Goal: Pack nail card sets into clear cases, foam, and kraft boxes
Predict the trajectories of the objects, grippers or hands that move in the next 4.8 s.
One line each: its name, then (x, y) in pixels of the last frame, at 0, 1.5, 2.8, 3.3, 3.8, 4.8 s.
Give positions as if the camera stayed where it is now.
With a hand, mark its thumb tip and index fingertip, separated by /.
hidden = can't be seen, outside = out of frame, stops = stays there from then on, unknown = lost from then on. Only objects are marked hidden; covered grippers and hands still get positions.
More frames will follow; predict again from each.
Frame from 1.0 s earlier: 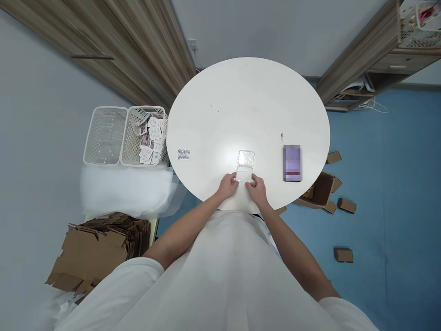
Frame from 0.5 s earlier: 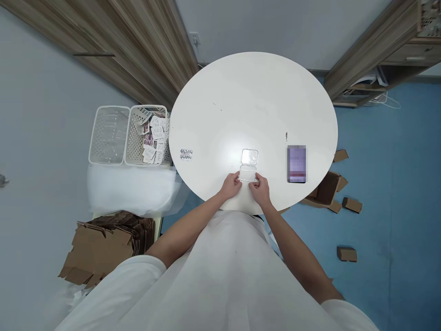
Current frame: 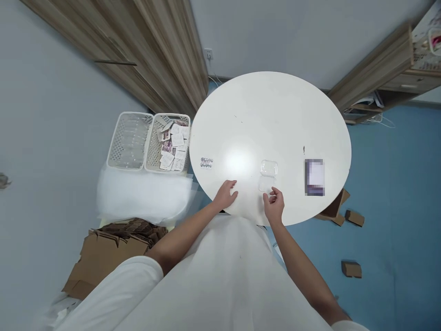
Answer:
clear plastic hinged case: (268, 177) (268, 177) (268, 177) (268, 177) (267, 181) (273, 194)
press-on nail card: (206, 163) (217, 168) (267, 183) (267, 183) (266, 189) (272, 198)
left hand: (235, 192)/(237, 182) (212, 176)/(213, 162) (259, 192)/(262, 177) (261, 191)/(258, 175) unknown
right hand: (265, 194)/(270, 187) (221, 177)/(224, 161) (269, 192)/(271, 178) (270, 192)/(273, 177) (273, 188)/(274, 178) (284, 193)/(279, 187)

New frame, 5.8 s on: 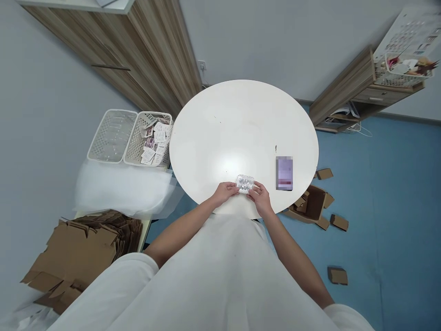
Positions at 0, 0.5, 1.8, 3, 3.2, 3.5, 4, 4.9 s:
clear plastic hinged case: (245, 184) (244, 182) (239, 177) (183, 155) stops
press-on nail card: (245, 185) (244, 182) (239, 177) (183, 155) stops
left hand: (240, 189)/(239, 186) (238, 186)/(236, 179) (236, 185)/(232, 174) (181, 164)/(178, 153) (182, 164)/(176, 154) (177, 172)/(168, 162) (145, 201)/(142, 194) (120, 208)/(115, 202)
right hand: (250, 190)/(254, 182) (249, 187)/(253, 181) (243, 186)/(246, 177) (186, 164)/(192, 153) (184, 165)/(192, 153) (185, 171)/(195, 157) (165, 186)/(166, 177) (123, 206)/(129, 195)

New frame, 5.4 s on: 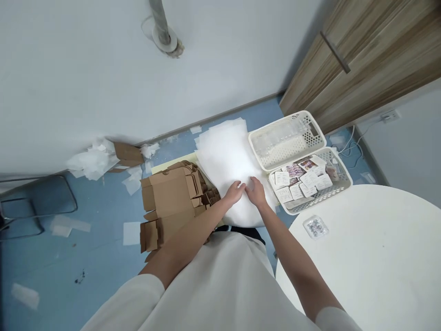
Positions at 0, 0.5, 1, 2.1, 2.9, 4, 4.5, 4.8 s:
white foam sheet: (233, 170) (233, 168) (231, 172) (244, 196) (246, 187) (373, 283) (361, 266) (368, 284)
left hand: (244, 184)/(242, 182) (241, 180)/(239, 185) (242, 191)/(240, 184) (238, 213)/(230, 194) (257, 208)/(250, 191) (362, 301)/(360, 277) (377, 277)/(363, 250) unknown
right hand: (246, 187)/(250, 178) (240, 189)/(241, 175) (247, 187)/(244, 185) (269, 192)/(266, 190) (306, 235)/(305, 224) outside outside outside

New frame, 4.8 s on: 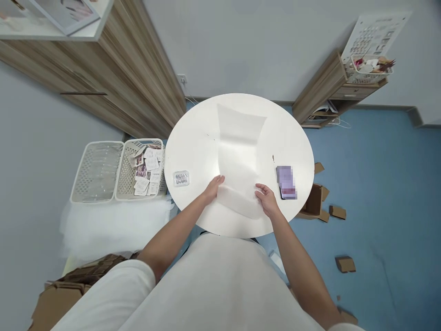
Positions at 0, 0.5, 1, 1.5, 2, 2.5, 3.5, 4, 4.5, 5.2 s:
clear plastic hinged case: (181, 178) (181, 178) (181, 178) (181, 178) (181, 178) (186, 181) (240, 195) (238, 200) (238, 200) (236, 204)
press-on nail card: (181, 178) (181, 178) (181, 178) (181, 178) (181, 178) (186, 181) (240, 195) (238, 200) (238, 200) (236, 204)
white foam sheet: (239, 159) (237, 175) (238, 178) (238, 178) (238, 178) (238, 178) (238, 178) (238, 178) (236, 186) (238, 181)
right hand: (256, 192)/(256, 186) (256, 198)/(256, 190) (251, 205)/(249, 194) (253, 203)/(248, 194) (206, 191)/(204, 183) (194, 189)/(191, 179) (251, 208)/(245, 196) (246, 221)/(244, 216) (242, 237)/(242, 223) (249, 207)/(248, 198)

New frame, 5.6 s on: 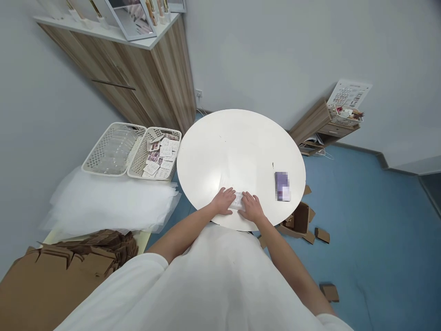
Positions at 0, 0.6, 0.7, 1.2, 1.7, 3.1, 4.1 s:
left hand: (232, 211)/(237, 202) (231, 207)/(231, 205) (230, 204)/(231, 201) (217, 195)/(215, 199) (230, 206)/(234, 193) (222, 194)/(222, 182) (225, 197)/(223, 196)
right hand: (242, 210)/(240, 202) (240, 208)/(238, 205) (240, 202)/(238, 202) (246, 194)/(244, 192) (234, 206)/(235, 196) (247, 198)/(251, 189) (246, 198)/(245, 199)

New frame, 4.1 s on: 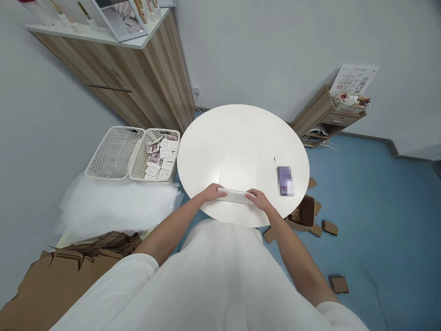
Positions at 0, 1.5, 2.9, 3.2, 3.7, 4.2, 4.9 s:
white foam sheet: (236, 185) (236, 187) (233, 185) (231, 185) (229, 185) (225, 185) (224, 188)
left hand: (226, 195)/(224, 194) (229, 197)/(227, 197) (238, 212)/(243, 198) (236, 212)/(243, 198) (223, 208)/(222, 193) (218, 203)/(212, 195) (217, 198)/(213, 198)
right hand: (247, 195)/(246, 196) (244, 197)/(243, 197) (245, 193)/(245, 192) (245, 194)/(240, 193) (239, 201)/(238, 188) (233, 203)/(233, 189) (231, 204)/(231, 192)

